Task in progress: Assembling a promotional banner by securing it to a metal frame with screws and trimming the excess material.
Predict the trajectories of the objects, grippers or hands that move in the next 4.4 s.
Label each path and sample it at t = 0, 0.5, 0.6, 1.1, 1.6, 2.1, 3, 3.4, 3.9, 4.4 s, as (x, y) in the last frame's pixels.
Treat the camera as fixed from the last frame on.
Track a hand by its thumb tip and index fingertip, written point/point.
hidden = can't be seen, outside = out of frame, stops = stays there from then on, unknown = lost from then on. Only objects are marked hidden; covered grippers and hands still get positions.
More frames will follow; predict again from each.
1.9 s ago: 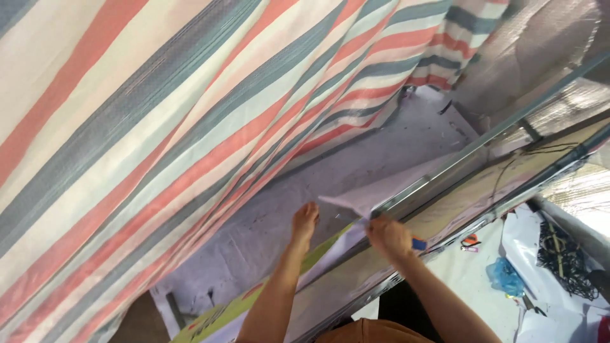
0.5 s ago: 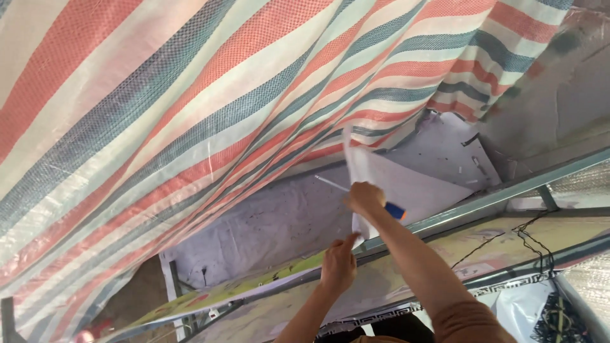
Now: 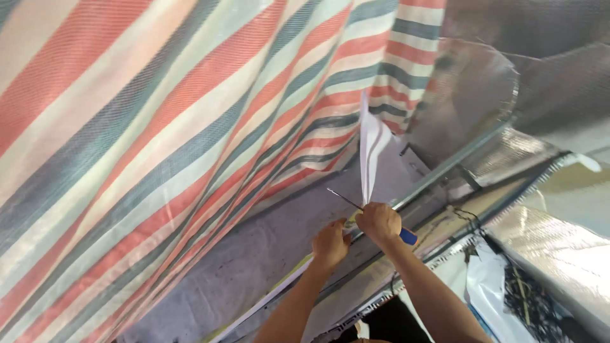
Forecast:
yellow-green printed banner with white back: (355, 219) (363, 208) (370, 203) (375, 193) (339, 212) (311, 231) (290, 270) (286, 265) (314, 246) (273, 295)
blue-handled screwdriver: (381, 221) (471, 188) (498, 161) (501, 128) (511, 119) (561, 145) (536, 214) (535, 224) (376, 212) (309, 244)
left hand: (349, 237)/(345, 221) (380, 212)/(381, 199) (388, 204)/(389, 195) (401, 171)/(396, 169) (351, 216)/(342, 208) (272, 258)/(249, 253) (262, 283)/(256, 283) (271, 254)/(271, 258) (296, 277)/(294, 264) (294, 291)/(300, 274)
right hand: (365, 217)/(370, 218) (440, 175)/(445, 185) (474, 156)/(478, 165) (475, 132)/(475, 134) (486, 115)/(497, 126) (529, 130)/(521, 135) (513, 206)/(501, 202) (508, 213)/(496, 210) (365, 219)/(376, 222) (285, 264)/(303, 258)

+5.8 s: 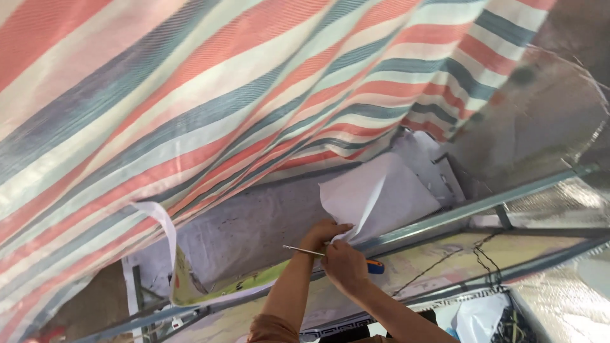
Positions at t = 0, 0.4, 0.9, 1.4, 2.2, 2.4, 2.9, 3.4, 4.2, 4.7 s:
yellow-green printed banner with white back: (348, 214) (373, 205) (389, 224) (366, 248) (376, 242) (391, 233) (428, 230) (431, 231) (413, 236) (389, 241)
blue-handled screwdriver: (343, 259) (428, 241) (443, 184) (409, 194) (470, 202) (480, 220) (570, 159) (562, 164) (592, 203) (595, 202)
left hand: (350, 227)/(339, 230) (358, 220)/(365, 205) (393, 260)/(405, 247) (416, 242)/(415, 248) (414, 221)/(413, 222) (435, 215)/(435, 206) (517, 201)/(504, 175) (511, 209)/(507, 184) (497, 234)/(508, 210) (433, 226)/(427, 212)
right hand: (327, 256)/(332, 255) (403, 221)/(405, 231) (385, 179)/(418, 187) (387, 203)/(394, 207) (441, 198)/(453, 208) (462, 214)/(464, 224) (550, 149)/(551, 175) (538, 159)/(546, 178) (561, 190)/(567, 200) (556, 186)/(570, 202)

